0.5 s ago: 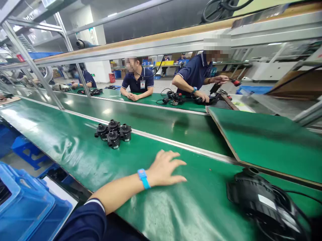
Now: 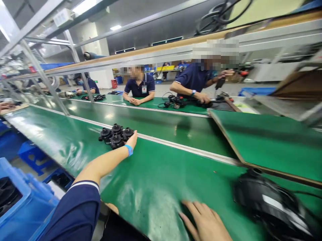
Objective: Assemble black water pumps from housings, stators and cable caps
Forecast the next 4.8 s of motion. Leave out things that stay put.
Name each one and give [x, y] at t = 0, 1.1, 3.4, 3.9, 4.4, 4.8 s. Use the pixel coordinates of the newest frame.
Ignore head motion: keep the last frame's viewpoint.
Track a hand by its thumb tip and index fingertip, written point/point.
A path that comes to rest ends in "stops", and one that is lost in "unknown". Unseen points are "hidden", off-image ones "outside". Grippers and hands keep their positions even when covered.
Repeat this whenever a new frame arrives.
black pump housing: [128, 135] [154, 160] [157, 160] [173, 175] [175, 176] [174, 165]
stator with wired black cap: hidden [288, 126] hidden [203, 188] [197, 188] [191, 180]
left hand: [147, 142]/[145, 136] [160, 158]/[150, 146] [164, 165]/[157, 149] [182, 185]/[177, 173] [185, 186]/[172, 166] [188, 180]/[168, 152]
right hand: [182, 213]/[181, 206] [231, 170]/[228, 166] unknown

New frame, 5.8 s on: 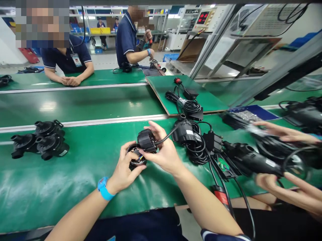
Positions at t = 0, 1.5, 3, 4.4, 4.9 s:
black pump housing: [136, 158] [149, 158] [133, 149] [143, 135] [126, 148]
stator with wired black cap: [146, 142] [154, 150] [141, 144] [158, 126] [142, 161]
coiled black power cable with adapter: [184, 103] [184, 103] [184, 103] [184, 103] [189, 110]
assembled black pump with cable: [187, 133] [187, 133] [187, 133] [219, 139] [238, 135]
left hand: [143, 164]/[138, 161] [154, 161]/[161, 139] [137, 153]/[129, 133] [143, 139]/[142, 109] [128, 154]/[145, 152]
right hand: [140, 150]/[148, 122] [147, 176]/[145, 135] [165, 152]/[175, 136] [222, 149]/[221, 140] unknown

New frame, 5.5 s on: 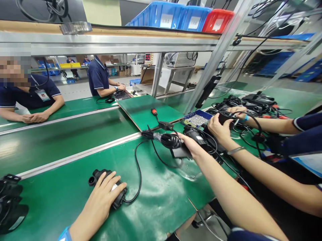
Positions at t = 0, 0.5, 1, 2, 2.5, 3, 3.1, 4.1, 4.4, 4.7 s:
black pump housing: [104, 184] [118, 169] [109, 174] [131, 164] [163, 148] [163, 148] [163, 148] [172, 140] stops
black pump housing: [10, 216] [10, 216] [10, 216] [10, 216] [10, 216] outside outside [81, 197] stops
stator with wired black cap: [118, 196] [130, 182] [121, 188] [139, 177] [164, 159] [164, 159] [164, 159] [176, 148] stops
coiled black power cable with adapter: [164, 139] [177, 170] [211, 153] [176, 159] [192, 154] stops
left hand: [106, 193]/[125, 185] [117, 176]/[135, 172] [112, 186]/[128, 178] [132, 177]/[128, 161] [155, 168]/[151, 155] [33, 210]/[45, 189] [28, 212]/[42, 192] [76, 183]/[76, 175] [76, 184]/[78, 177] [78, 184]/[80, 177]
right hand: [174, 136]/[168, 136] [194, 173]/[195, 159] [223, 163]/[217, 152] [175, 189]/[167, 182] [158, 189]/[153, 176] [136, 187]/[130, 179] [136, 188]/[130, 178] [170, 153]/[165, 150] [143, 166]/[137, 158] [130, 165]/[126, 158]

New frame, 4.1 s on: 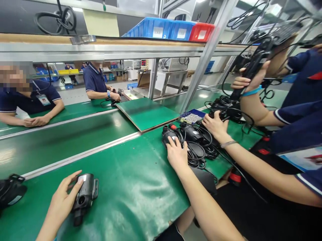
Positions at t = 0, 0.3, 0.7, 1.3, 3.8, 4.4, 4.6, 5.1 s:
black pump housing: [85, 194] [85, 195] [84, 194] [85, 194] [96, 200] [90, 200] [90, 200] [92, 198]
stator with wired black cap: hidden hidden hidden [143, 107] hidden [74, 209] [76, 208] [97, 208]
left hand: [81, 179]/[80, 172] [81, 180]/[81, 174] [82, 179]/[83, 174] [83, 178]/[84, 174] [103, 205]/[86, 203] [102, 203]/[74, 195] [102, 203]/[73, 195] [97, 201]/[68, 193]
right hand: [169, 149]/[164, 147] [144, 162]/[137, 156] [131, 162]/[127, 156] [131, 163]/[127, 157] unknown

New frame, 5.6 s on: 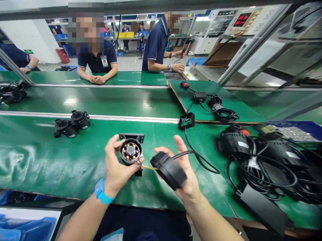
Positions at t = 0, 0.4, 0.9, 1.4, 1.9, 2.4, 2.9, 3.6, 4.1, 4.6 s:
black pump housing: [131, 151] [136, 152] [137, 157] [134, 162] [134, 162] [140, 159] [139, 159] [138, 159] [142, 165] [135, 143]
stator with wired black cap: [161, 166] [146, 178] [155, 142] [142, 145] [138, 154] [141, 156] [138, 158] [137, 157] [145, 167] [141, 152]
coiled black power cable with adapter: [221, 110] [221, 110] [221, 110] [221, 110] [221, 110] [221, 110] [221, 110] [221, 110] [221, 110] [225, 104]
left hand: [141, 158]/[116, 137] [142, 159]/[123, 139] [144, 164]/[142, 158] [140, 169]/[141, 164] [136, 169]/[138, 166] [153, 168]/[145, 135] [143, 172]/[143, 147] [141, 182]/[136, 149] [135, 168]/[147, 156] [131, 146]/[137, 141]
right hand: [186, 183]/[171, 138] [173, 231]/[142, 159] [144, 152]/[151, 131] [136, 156]/[136, 132] [140, 168]/[131, 144] [135, 174]/[132, 139] [132, 174]/[141, 133] [136, 174]/[144, 139] [151, 195]/[153, 163] [221, 110]/[223, 107]

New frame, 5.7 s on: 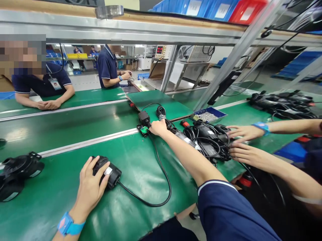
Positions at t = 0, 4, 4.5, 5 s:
black pump housing: [105, 170] [159, 147] [165, 141] [165, 137]
stator with wired black cap: [114, 177] [164, 157] [169, 151] [170, 144]
coiled black power cable with adapter: [165, 122] [205, 214] [208, 217] [220, 198]
left hand: [105, 174]/[109, 163] [156, 162]/[151, 147] [173, 172]/[165, 145] [173, 170]/[164, 147]
right hand: [148, 127]/[153, 126] [184, 187]/[188, 190] [199, 186]/[185, 169] [202, 170]/[195, 155]

